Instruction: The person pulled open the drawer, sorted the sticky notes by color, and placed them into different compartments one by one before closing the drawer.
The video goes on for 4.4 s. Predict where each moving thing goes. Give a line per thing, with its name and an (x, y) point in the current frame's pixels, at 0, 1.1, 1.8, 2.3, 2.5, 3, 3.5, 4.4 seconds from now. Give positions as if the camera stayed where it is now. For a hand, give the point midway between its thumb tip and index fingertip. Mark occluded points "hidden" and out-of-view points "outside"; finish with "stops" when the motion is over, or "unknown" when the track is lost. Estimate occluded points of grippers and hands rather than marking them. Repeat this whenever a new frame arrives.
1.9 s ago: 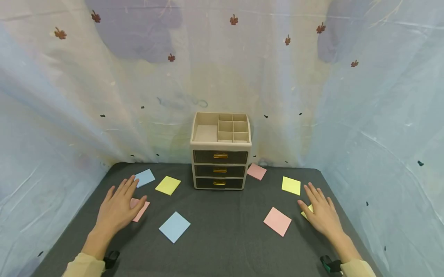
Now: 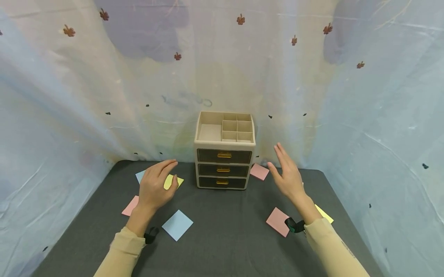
left hand: (172, 168) (203, 163) (213, 165) (221, 162) (222, 160) (222, 156) (222, 156) (222, 163)
right hand: (269, 155) (248, 135) (245, 132) unknown

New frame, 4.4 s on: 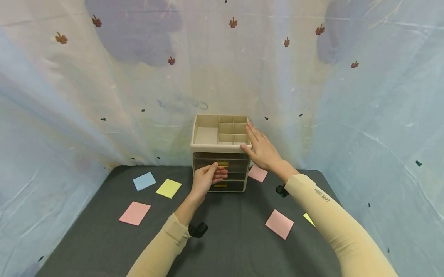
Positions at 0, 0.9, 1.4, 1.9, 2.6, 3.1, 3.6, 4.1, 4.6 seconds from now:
translucent dark drawer with gold handle: (222, 163) (221, 172) (223, 176) stops
left hand: (219, 166) (217, 178) (220, 183) (220, 185) (205, 195) (185, 206) (177, 212) (176, 219) (177, 222)

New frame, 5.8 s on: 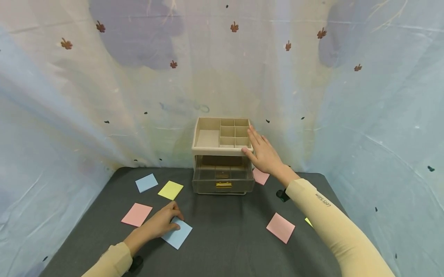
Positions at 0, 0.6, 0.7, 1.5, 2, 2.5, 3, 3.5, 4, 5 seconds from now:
blue sticky note pad: (177, 232) (175, 233) (174, 233) (176, 225) (182, 218) (195, 210) (205, 200) (217, 189) (227, 175) (235, 164)
left hand: (178, 226) (176, 225) (174, 225) (173, 218) (177, 210) (189, 202) (200, 193) (212, 180) (220, 166) (230, 155)

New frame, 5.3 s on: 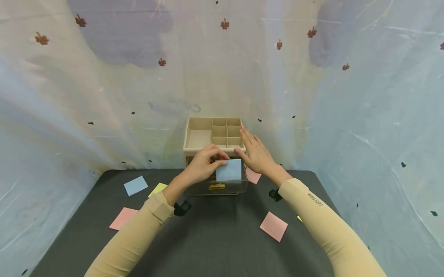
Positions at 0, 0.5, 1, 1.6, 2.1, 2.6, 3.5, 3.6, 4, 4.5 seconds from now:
blue sticky note pad: (229, 171) (228, 177) (228, 179) stops
left hand: (225, 162) (226, 169) (226, 170) (225, 171) (223, 172) (223, 174) (224, 169) (224, 168) (221, 167) (208, 161)

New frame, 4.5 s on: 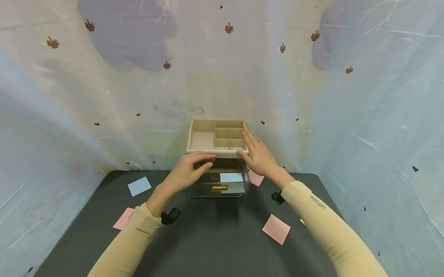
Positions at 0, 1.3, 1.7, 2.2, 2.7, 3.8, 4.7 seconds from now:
left hand: (211, 162) (155, 158) (145, 160) (137, 166) (134, 175) (131, 187) (131, 188)

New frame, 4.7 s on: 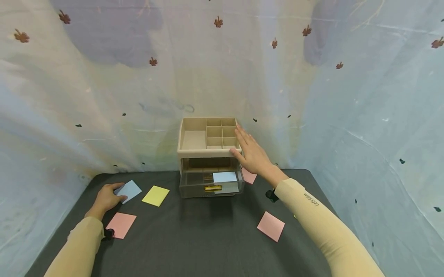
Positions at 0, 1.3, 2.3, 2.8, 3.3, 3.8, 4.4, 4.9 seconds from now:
blue sticky note pad: (128, 192) (127, 190) (138, 176) (146, 169) (157, 164) (170, 160) (191, 162) (200, 173)
left hand: (119, 191) (114, 184) (122, 169) (131, 161) (142, 157) (156, 152) (177, 151) (193, 161)

